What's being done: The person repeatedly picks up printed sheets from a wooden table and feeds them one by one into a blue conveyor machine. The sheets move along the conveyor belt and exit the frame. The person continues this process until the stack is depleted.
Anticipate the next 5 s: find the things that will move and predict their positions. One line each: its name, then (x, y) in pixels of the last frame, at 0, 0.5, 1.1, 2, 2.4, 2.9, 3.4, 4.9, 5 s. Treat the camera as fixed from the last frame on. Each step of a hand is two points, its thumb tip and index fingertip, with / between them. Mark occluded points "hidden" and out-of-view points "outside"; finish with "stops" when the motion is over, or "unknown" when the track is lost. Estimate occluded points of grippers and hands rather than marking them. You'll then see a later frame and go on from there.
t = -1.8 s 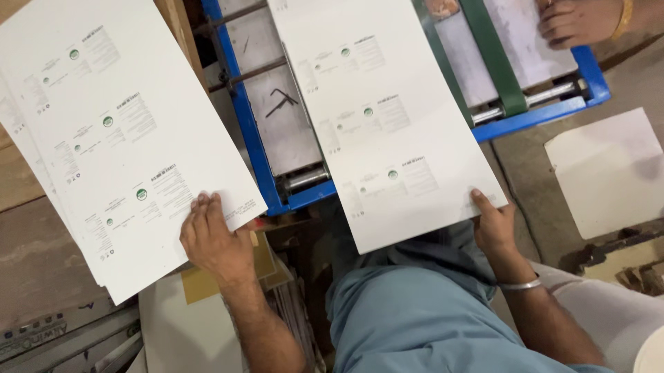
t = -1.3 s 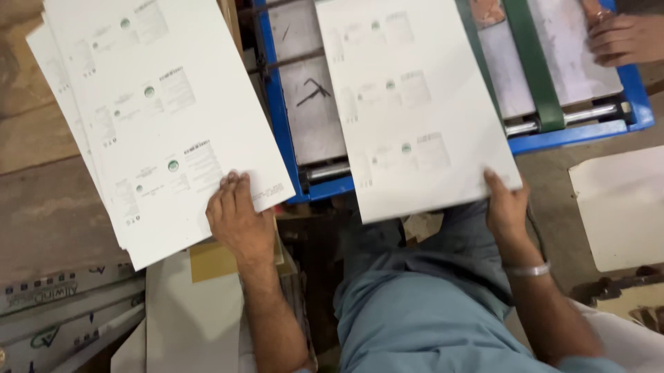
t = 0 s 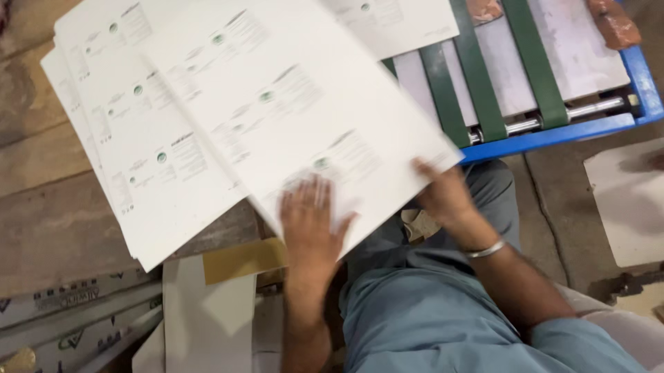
white printed sheet: (290, 104) (421, 81) (402, 60) (389, 26) hidden hidden hidden hidden hidden
white printed sheet: (145, 114) (145, 114) (145, 114) (256, 116) (399, 64) (410, 108) (390, 54) hidden hidden
white printed sheet: hidden hidden hidden (146, 107) (146, 107) (146, 107) (146, 107) (409, 66) (415, 76)
left hand: (353, 216)/(328, 183) (251, 192)/(240, 175) (253, 193)/(242, 174) (364, 218)/(354, 186) (268, 188)/(243, 165) (255, 193)/(245, 176) (258, 198)/(243, 178) (277, 196)/(251, 172) (261, 197)/(249, 173)
right hand: (419, 164)/(418, 147) (497, 165)/(504, 150) (467, 132)/(476, 123) (371, 211)/(358, 197) (481, 132)/(487, 121) (491, 194)/(497, 181) (462, 127)/(454, 124) (485, 141)/(490, 130) (494, 155)/(497, 144)

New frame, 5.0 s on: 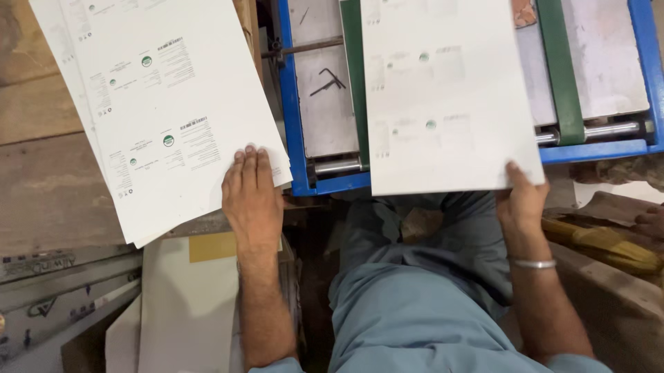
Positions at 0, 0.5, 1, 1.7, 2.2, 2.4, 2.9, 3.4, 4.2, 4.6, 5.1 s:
white printed sheet: (448, 70) (431, 59) (414, 36) (414, 36) hidden hidden hidden hidden hidden hidden hidden
white printed sheet: (168, 81) (168, 81) (154, 102) (442, 43) (432, 101) (429, 84) (427, 36) (417, 22) (417, 22) hidden hidden
white printed sheet: hidden hidden (162, 77) (162, 77) (162, 77) (162, 77) (162, 77) (167, 84) (456, 58) (429, 94) (427, 36)
left hand: (269, 176)/(260, 149) (272, 176)/(257, 156) (230, 173)/(224, 142) (271, 160)/(253, 133) (258, 168)/(257, 149) (258, 169)/(257, 151) (267, 168)/(253, 153) (241, 183)/(233, 149) (263, 170)/(256, 151) (258, 173)/(248, 150) (259, 174)/(255, 153)
right hand: (510, 163)/(514, 153) (494, 136)/(500, 125) (448, 156)/(434, 151) (505, 121)/(515, 107) (497, 199)/(500, 188) (496, 181)/(506, 172) (475, 128)/(461, 129) (425, 174)/(408, 163) (514, 155)/(524, 141) (495, 187)/(501, 177) (479, 127)/(470, 126)

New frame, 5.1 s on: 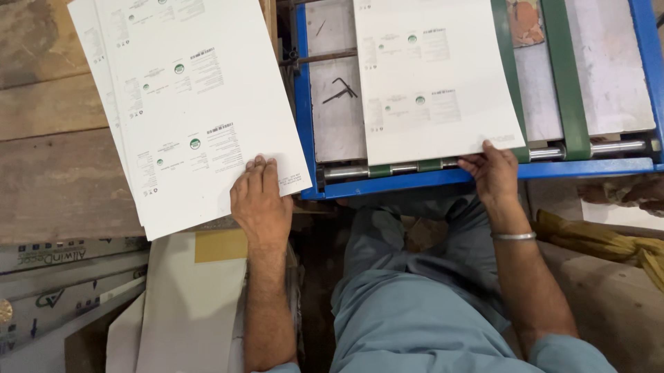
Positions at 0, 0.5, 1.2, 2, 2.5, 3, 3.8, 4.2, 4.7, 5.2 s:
white printed sheet: (436, 54) (423, 28) (423, 28) hidden hidden hidden hidden hidden hidden hidden
white printed sheet: (197, 85) (208, 96) (455, 59) (439, 60) (430, 22) (430, 22) (430, 22) hidden hidden hidden
white printed sheet: hidden hidden (188, 78) (188, 78) (192, 82) (297, 91) (441, 108) (435, 67) (434, 28) (434, 28)
white printed sheet: hidden hidden hidden hidden hidden (150, 95) (150, 95) (150, 95) (188, 83) (307, 96)
left hand: (274, 181)/(271, 160) (286, 192)/(281, 161) (282, 176)/(269, 151) (279, 180)/(272, 159) (269, 187)/(261, 160) (394, 214)/(375, 176) (270, 173)/(273, 161) (277, 173)/(276, 162) (260, 174)/(255, 149) (373, 202)/(351, 171)
right hand: (486, 141)/(478, 140) (426, 185)/(412, 174) (516, 152)/(526, 140) (494, 148)/(500, 141) (463, 174)/(451, 168) (410, 175)/(403, 159) (512, 201)/(515, 192) (498, 148)/(496, 142) (467, 177)/(453, 170) (435, 166)/(433, 154)

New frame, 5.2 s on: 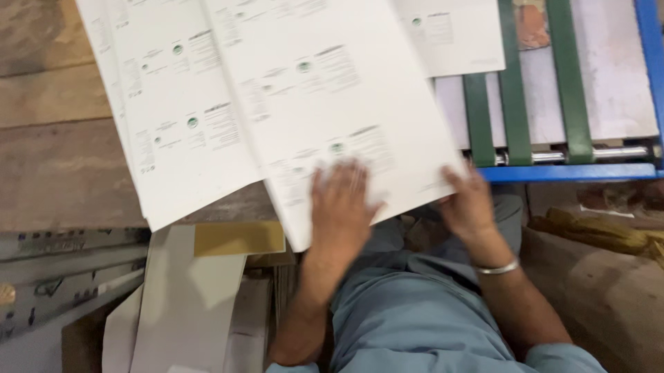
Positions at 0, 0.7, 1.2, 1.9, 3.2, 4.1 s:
white printed sheet: (330, 88) (453, 122) (455, 74) (443, 20) hidden hidden
white printed sheet: (182, 83) (182, 83) (182, 83) (213, 81) (453, 91) (427, 45)
white printed sheet: hidden hidden hidden hidden (208, 78) (283, 99)
left hand: (384, 200)/(364, 168) (280, 174)/(279, 152) (283, 174)/(283, 157) (281, 175)/(278, 146) (285, 173)/(288, 155) (393, 203)/(385, 172)
right hand: (446, 168)/(444, 157) (524, 223)/(530, 210) (514, 157)/(521, 145) (456, 185)/(441, 175) (513, 184)/(517, 175) (413, 193)/(394, 178)

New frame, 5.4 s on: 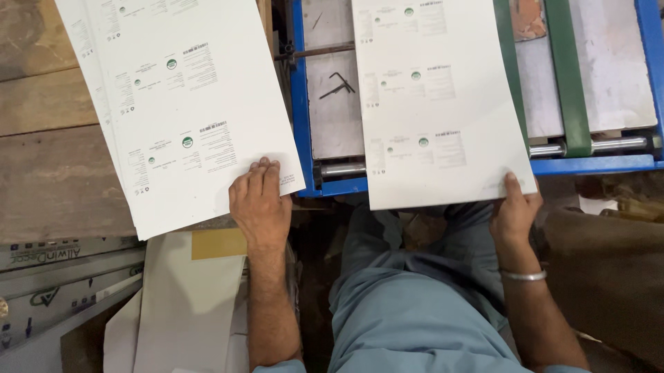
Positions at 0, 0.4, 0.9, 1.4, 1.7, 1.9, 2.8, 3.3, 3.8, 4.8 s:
white printed sheet: (441, 83) (425, 41) (425, 41) hidden hidden hidden hidden hidden hidden hidden
white printed sheet: (191, 81) (189, 81) (283, 98) (429, 68) (445, 92) (436, 112) (421, 28) (421, 28) hidden hidden
white printed sheet: hidden hidden (136, 105) (136, 105) (136, 105) (136, 105) (172, 90) (275, 105) (438, 69) (434, 43)
left hand: (275, 181)/(275, 163) (282, 189)/(269, 159) (392, 214)/(377, 175) (280, 174)/(266, 147) (271, 177)/(269, 157) (265, 175)/(266, 159) (275, 190)/(263, 158) (405, 214)/(390, 175) (281, 159)/(273, 139) (288, 169)/(271, 147)
right hand: (510, 174)/(510, 164) (485, 173)/(475, 167) (409, 190)/(391, 177) (526, 149)/(529, 136) (530, 188)/(534, 176) (522, 211)/(522, 197) (463, 171)/(450, 166) (405, 180)/(392, 168) (522, 155)/(528, 141) (482, 147)/(472, 144)

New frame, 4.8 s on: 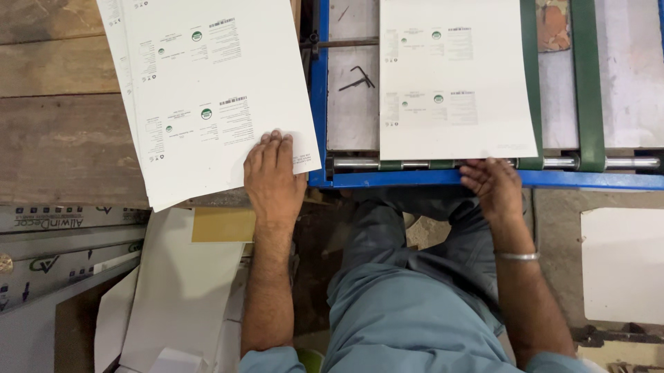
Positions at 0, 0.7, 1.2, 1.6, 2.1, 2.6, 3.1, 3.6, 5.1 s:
white printed sheet: (454, 50) (439, 30) hidden hidden hidden hidden hidden hidden hidden
white printed sheet: (216, 64) (293, 94) (459, 74) (460, 107) (453, 57) (470, 32) (470, 32) hidden hidden
white printed sheet: hidden (207, 60) (207, 60) (207, 60) (207, 60) (242, 71) (389, 81) (456, 112) (455, 37)
white printed sheet: hidden hidden hidden hidden hidden (199, 59) (199, 59) (199, 59) (317, 92)
left hand: (301, 159)/(287, 135) (402, 212)/(395, 172) (290, 157)/(281, 132) (281, 161)/(284, 144) (293, 167)/(281, 139) (321, 175)/(318, 143) (329, 164)/(301, 131) (288, 152)/(285, 137) (400, 205)/(388, 171)
right hand: (491, 157)/(481, 153) (406, 181)/(394, 165) (529, 163)/(535, 149) (517, 215)/(521, 206) (496, 155)/(487, 151) (431, 184)/(415, 170) (487, 160)/(491, 146) (514, 215)/(519, 204) (433, 172)/(427, 158)

